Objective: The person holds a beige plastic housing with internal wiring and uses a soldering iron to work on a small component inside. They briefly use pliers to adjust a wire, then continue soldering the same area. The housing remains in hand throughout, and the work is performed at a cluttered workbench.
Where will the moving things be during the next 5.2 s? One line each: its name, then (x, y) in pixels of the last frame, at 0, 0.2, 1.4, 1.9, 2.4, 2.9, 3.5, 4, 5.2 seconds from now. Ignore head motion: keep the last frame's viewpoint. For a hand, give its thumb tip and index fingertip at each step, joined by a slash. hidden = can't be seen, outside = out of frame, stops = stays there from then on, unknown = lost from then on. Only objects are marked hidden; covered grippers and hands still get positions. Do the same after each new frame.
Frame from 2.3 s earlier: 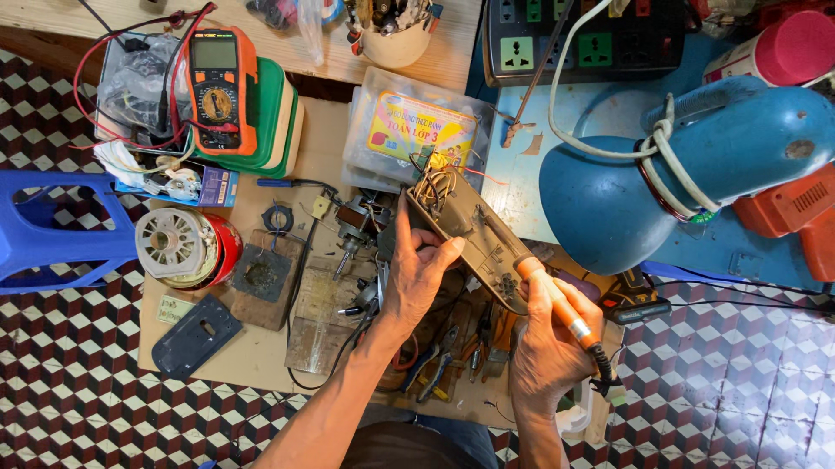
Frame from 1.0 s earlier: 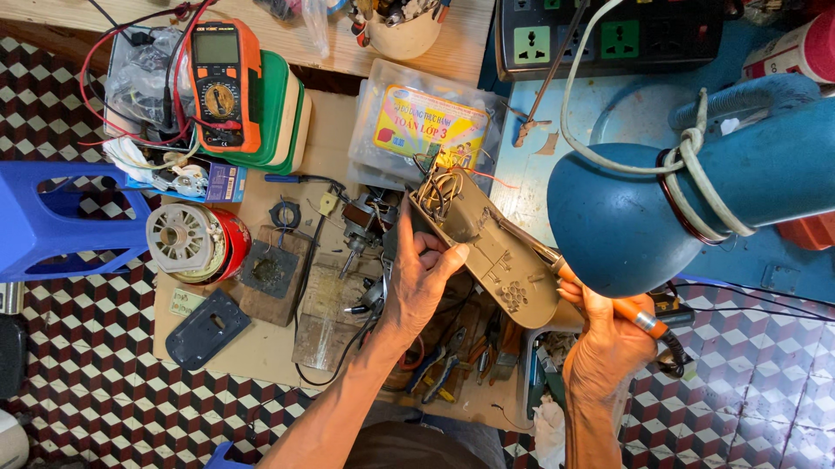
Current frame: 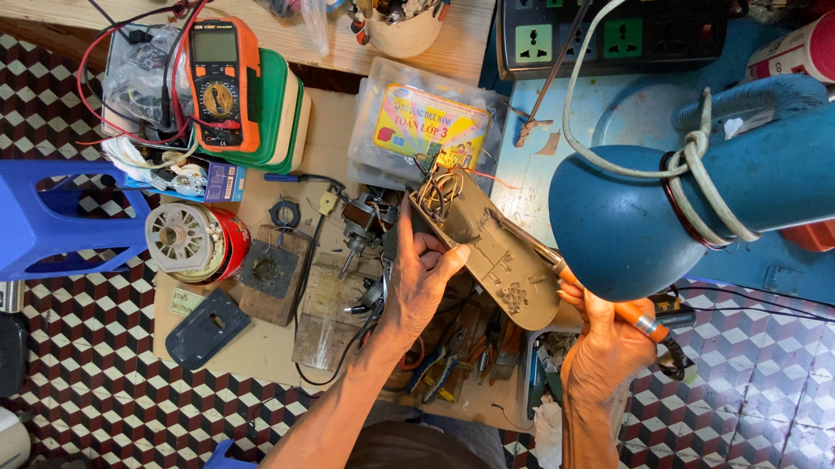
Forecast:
right hand: (595, 283)/(594, 271) (594, 288)/(604, 287) (601, 294)/(610, 293) (594, 288)/(604, 282) (591, 284)/(596, 276) (576, 291)/(592, 289) (569, 288)/(583, 287) (573, 291)/(589, 291) (593, 294)/(604, 293)

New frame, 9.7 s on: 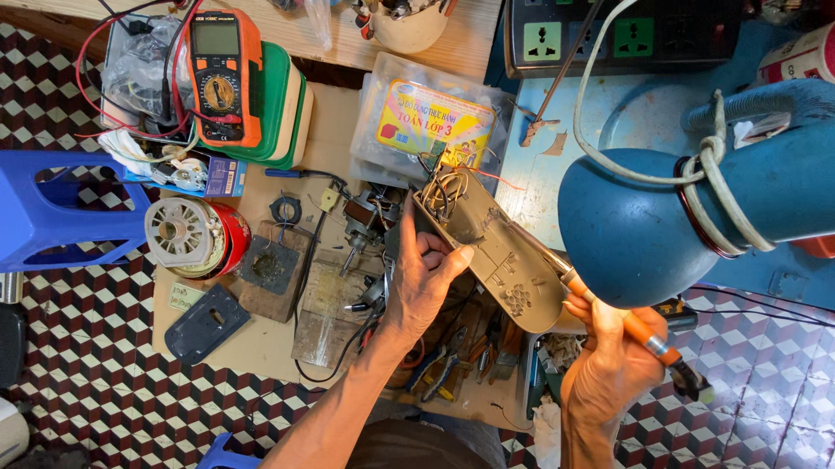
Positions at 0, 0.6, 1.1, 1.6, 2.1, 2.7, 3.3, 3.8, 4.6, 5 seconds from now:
right hand: (606, 300)/(616, 294) (585, 305)/(600, 298) (601, 296)/(606, 301) (608, 297)/(612, 302) (611, 304)/(614, 307) (602, 298)/(606, 300) (599, 295)/(604, 297) (601, 291)/(609, 290) (587, 295)/(602, 283) (598, 287)/(611, 269)

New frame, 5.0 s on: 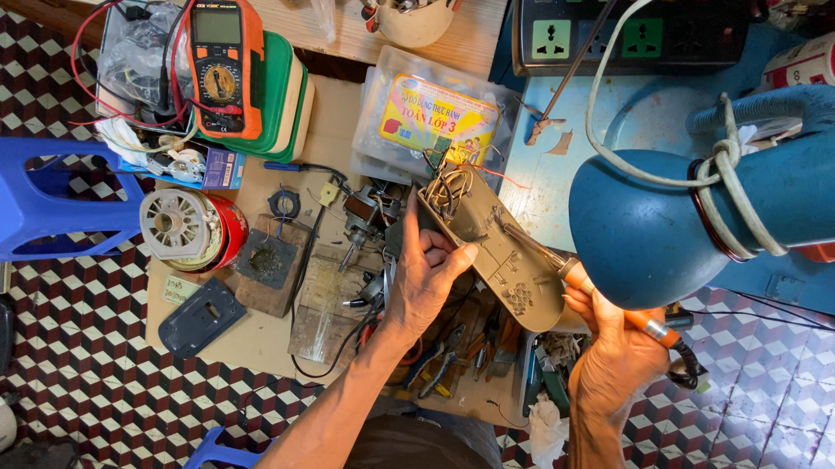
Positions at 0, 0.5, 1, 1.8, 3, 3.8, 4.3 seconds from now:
right hand: (600, 287)/(613, 270) (603, 278)/(619, 259) (605, 269)/(609, 252) (608, 266)/(616, 249) (608, 267)/(617, 249) (591, 285)/(606, 263) (590, 288)/(602, 262)

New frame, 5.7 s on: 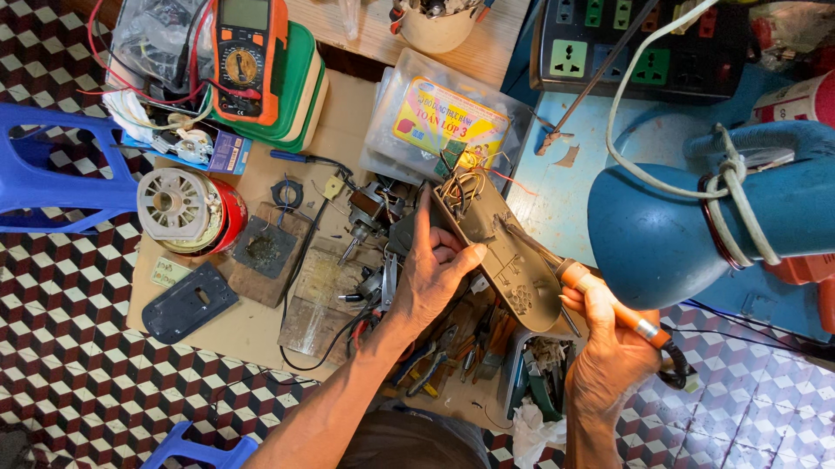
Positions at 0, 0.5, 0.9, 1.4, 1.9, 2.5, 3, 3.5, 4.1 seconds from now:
right hand: (596, 283)/(608, 273) (599, 287)/(604, 286) (592, 286)/(602, 287) (603, 294)/(611, 292) stops

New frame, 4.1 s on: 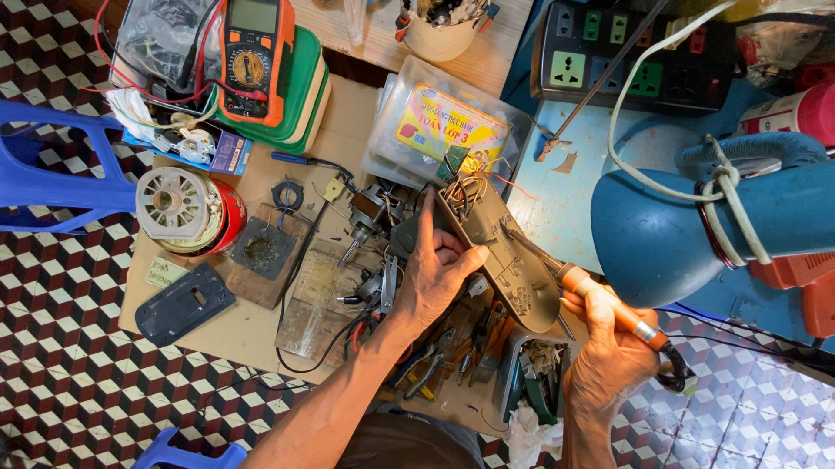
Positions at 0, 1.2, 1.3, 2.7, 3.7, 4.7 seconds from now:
right hand: (599, 290)/(605, 290) (600, 288)/(607, 292) (591, 288)/(604, 279) (602, 313)/(612, 297) (602, 288)/(610, 276) (615, 284)/(618, 267)

